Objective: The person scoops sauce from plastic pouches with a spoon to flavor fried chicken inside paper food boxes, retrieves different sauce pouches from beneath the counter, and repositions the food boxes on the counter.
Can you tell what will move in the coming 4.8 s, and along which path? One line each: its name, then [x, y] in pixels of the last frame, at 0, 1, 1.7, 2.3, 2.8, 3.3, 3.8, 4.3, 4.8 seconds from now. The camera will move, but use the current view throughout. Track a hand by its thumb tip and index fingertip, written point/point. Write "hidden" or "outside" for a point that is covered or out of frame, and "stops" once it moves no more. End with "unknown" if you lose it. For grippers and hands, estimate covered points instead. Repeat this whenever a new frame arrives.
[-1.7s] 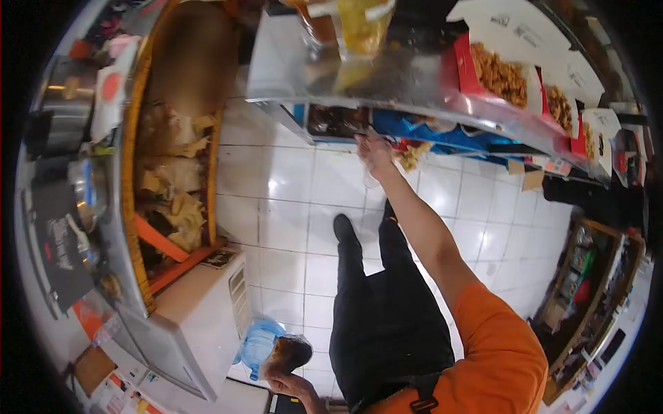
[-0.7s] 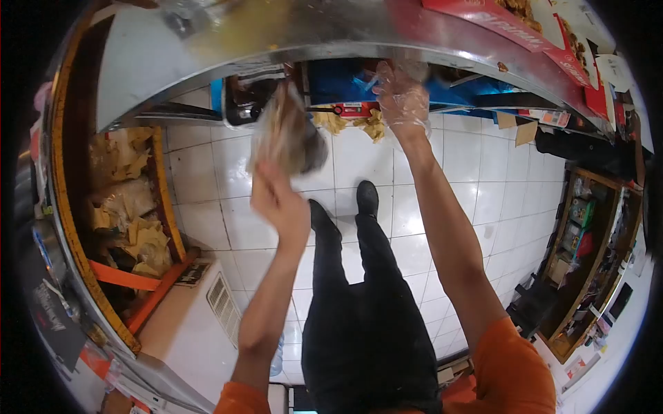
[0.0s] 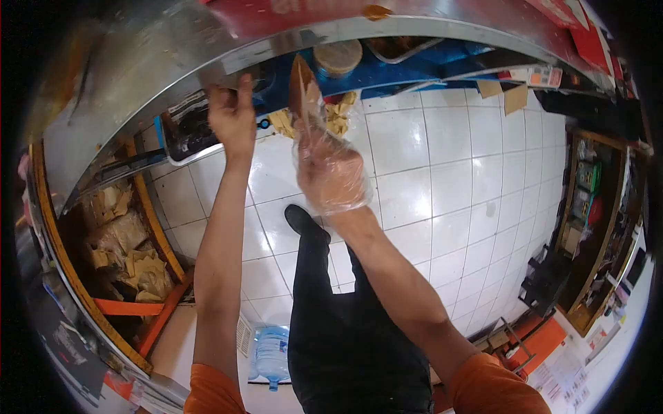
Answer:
red-orange sauce pouch: [305, 95] [177, 218] [113, 265] [121, 310] [135, 327] [148, 372] hidden hidden [402, 396]
black measuring spoon: [240, 125] [240, 125] [240, 125] [217, 129] [220, 134] [371, 313] [643, 249] hidden [571, 30]
left hand: [241, 81]/[234, 76] [137, 247]/[154, 227] [97, 297]/[97, 278] [112, 336]/[108, 319] [127, 357]/[120, 341] [142, 397]/[144, 388] unknown
right hand: [306, 146]/[300, 128] [256, 204]/[264, 176] [130, 246]/[137, 232] [201, 142]/[202, 128] [204, 155]/[209, 153] [363, 413]/[360, 382] unknown

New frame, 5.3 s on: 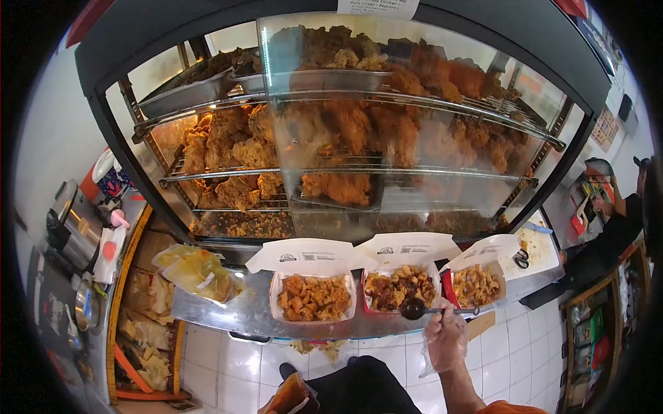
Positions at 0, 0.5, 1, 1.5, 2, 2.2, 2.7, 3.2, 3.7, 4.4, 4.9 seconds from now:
red-orange sauce pouch: [291, 396] [303, 405] [464, 326] [487, 282] [484, 276] [480, 278] [484, 281] [480, 284] [480, 277] [383, 320] [304, 345]
black measuring spoon: [435, 310] [479, 299] [535, 293] [510, 289] [500, 292] [500, 290] [505, 287] [499, 291] [491, 293] [486, 289] [492, 296]
left hand: [264, 382]/[270, 369] outside/[279, 405] [448, 317]/[443, 307] [491, 260]/[481, 256] [491, 255]/[479, 256] [483, 260]/[473, 257] [488, 264]/[475, 262] [487, 262]/[473, 261] [480, 263]/[467, 262] [358, 318]/[352, 305] [259, 357]/[260, 337]
right hand: [452, 308]/[444, 307] [507, 297]/[499, 292] [553, 294]/[545, 289] [527, 287]/[520, 284] [516, 290]/[505, 287] [517, 287]/[507, 285] [522, 284]/[513, 283] [514, 287]/[505, 286] [507, 289]/[496, 288] [500, 284]/[487, 289] [502, 292]/[491, 302]

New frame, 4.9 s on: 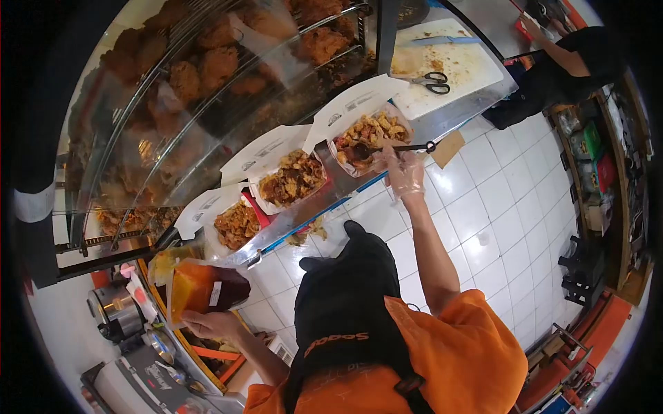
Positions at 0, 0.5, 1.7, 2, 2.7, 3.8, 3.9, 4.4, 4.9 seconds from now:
red-orange sauce pouch: [207, 289] [221, 273] [348, 159] [349, 161] [262, 200] [343, 153] [347, 152] [354, 154] [344, 149]
black measuring spoon: [390, 149] [410, 127] [412, 145] [412, 144] [427, 147] [414, 133] [414, 135] [414, 137] [421, 138]
left hand: [181, 315]/[184, 299] [190, 294]/[199, 282] [340, 134]/[334, 136] [342, 137]/[335, 138] [219, 216]/[233, 201] [325, 136]/[322, 137] [333, 131]/[330, 135] [342, 130]/[338, 132] [326, 136]/[325, 139]
right hand: [389, 147]/[385, 160] [411, 125]/[404, 127] [418, 141]/[402, 147] [419, 141]/[404, 145] [425, 142]/[416, 142] [419, 129]/[410, 127] [419, 130]/[410, 129] [417, 133]/[407, 131] [425, 134]/[416, 132]

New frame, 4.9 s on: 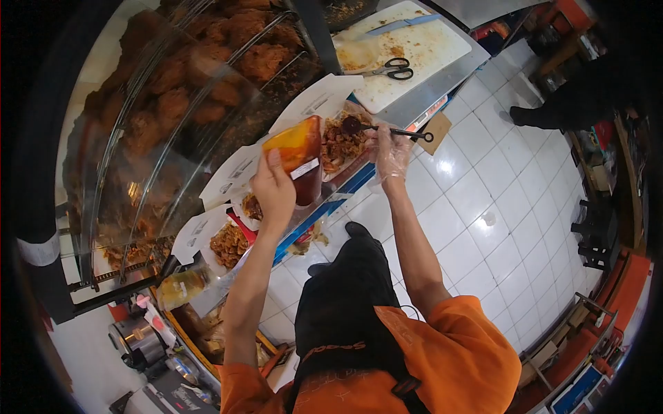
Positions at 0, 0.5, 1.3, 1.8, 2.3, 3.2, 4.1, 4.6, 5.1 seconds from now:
red-orange sauce pouch: [296, 158] [223, 225] [206, 264] [229, 283] [287, 201] [302, 188] [236, 271] [222, 317] [243, 347]
black measuring spoon: [382, 129] [388, 126] [365, 112] [379, 122] [352, 152] [356, 150] [354, 126] [364, 120] [372, 126]
left hand: [273, 150]/[278, 152] [185, 244]/[198, 228] [178, 286]/[183, 271] [202, 302]/[206, 288] [261, 200]/[263, 192] [281, 171]/[281, 174] [213, 292]/[212, 282] [205, 336]/[212, 326] [233, 363]/[235, 354]
right hand: [385, 125]/[377, 125] [387, 122]/[379, 127] [363, 119]/[360, 121] [378, 121]/[377, 120] [359, 146]/[354, 150] [358, 145]/[349, 155] [352, 127]/[351, 131] [369, 122]/[370, 123] [367, 122]/[369, 123]

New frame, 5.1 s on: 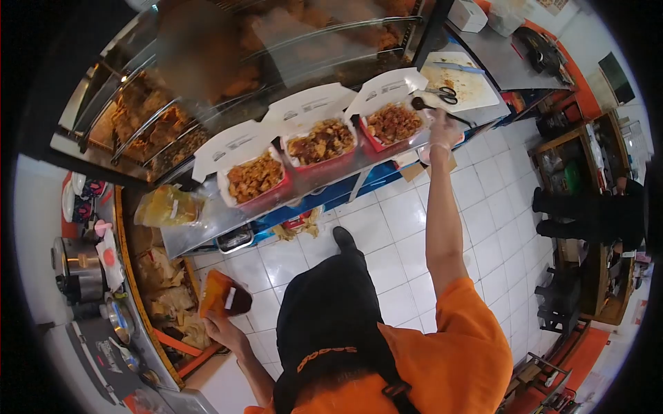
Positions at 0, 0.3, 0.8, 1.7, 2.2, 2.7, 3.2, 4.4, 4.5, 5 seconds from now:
red-orange sauce pouch: [224, 296] [240, 317] [265, 225] [268, 204] stops
black measuring spoon: [440, 113] [430, 153] [381, 253] [298, 240] [243, 233] [244, 234] [251, 237] stops
yellow sauce pouch: [176, 207] [176, 207] [176, 207] [176, 207] [176, 207] [176, 207] [176, 207] [280, 268] [293, 263] [297, 228]
amber-brown sauce pouch: [149, 209] [149, 209] [149, 209] [149, 209] [149, 209] [149, 209] [149, 209] [165, 254] [179, 269] [235, 252]
left hand: [205, 312]/[210, 303] [226, 326]/[233, 322] [258, 236]/[260, 230] [263, 262]/[262, 258] [283, 347]/[286, 347] [290, 347]/[294, 346] [307, 356]/[310, 356] [152, 265]/[145, 260] [164, 284]/[156, 280] [225, 261]/[224, 257]
right hand: [434, 112]/[431, 115] [429, 168]/[423, 164] [374, 256]/[368, 254] [291, 245]/[290, 242] [236, 236]/[238, 239] [237, 241]/[234, 235] [217, 263]/[218, 259] [287, 257]/[283, 255] [299, 253]/[300, 251] [298, 223]/[301, 220]

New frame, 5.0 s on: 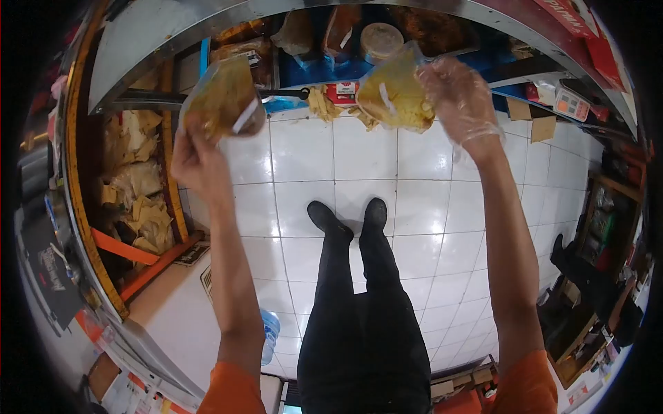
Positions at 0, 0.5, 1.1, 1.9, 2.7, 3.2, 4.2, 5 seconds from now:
yellow sauce pouch: [398, 93] [449, 64] hidden hidden hidden hidden hidden hidden
amber-brown sauce pouch: [226, 100] [246, 32] hidden hidden hidden hidden hidden hidden
left hand: [192, 120]/[196, 111] [227, 17]/[214, 10] [262, 10]/[260, 5] [257, 20]/[262, 16] [407, 348]/[396, 316] [350, 366]/[348, 328] unknown
right hand: [430, 76]/[432, 77] [491, 55]/[488, 53] [435, 2]/outside [418, 20]/[420, 10] [486, 319]/[480, 313] [588, 314]/[586, 302] [645, 194]/[637, 185] unknown

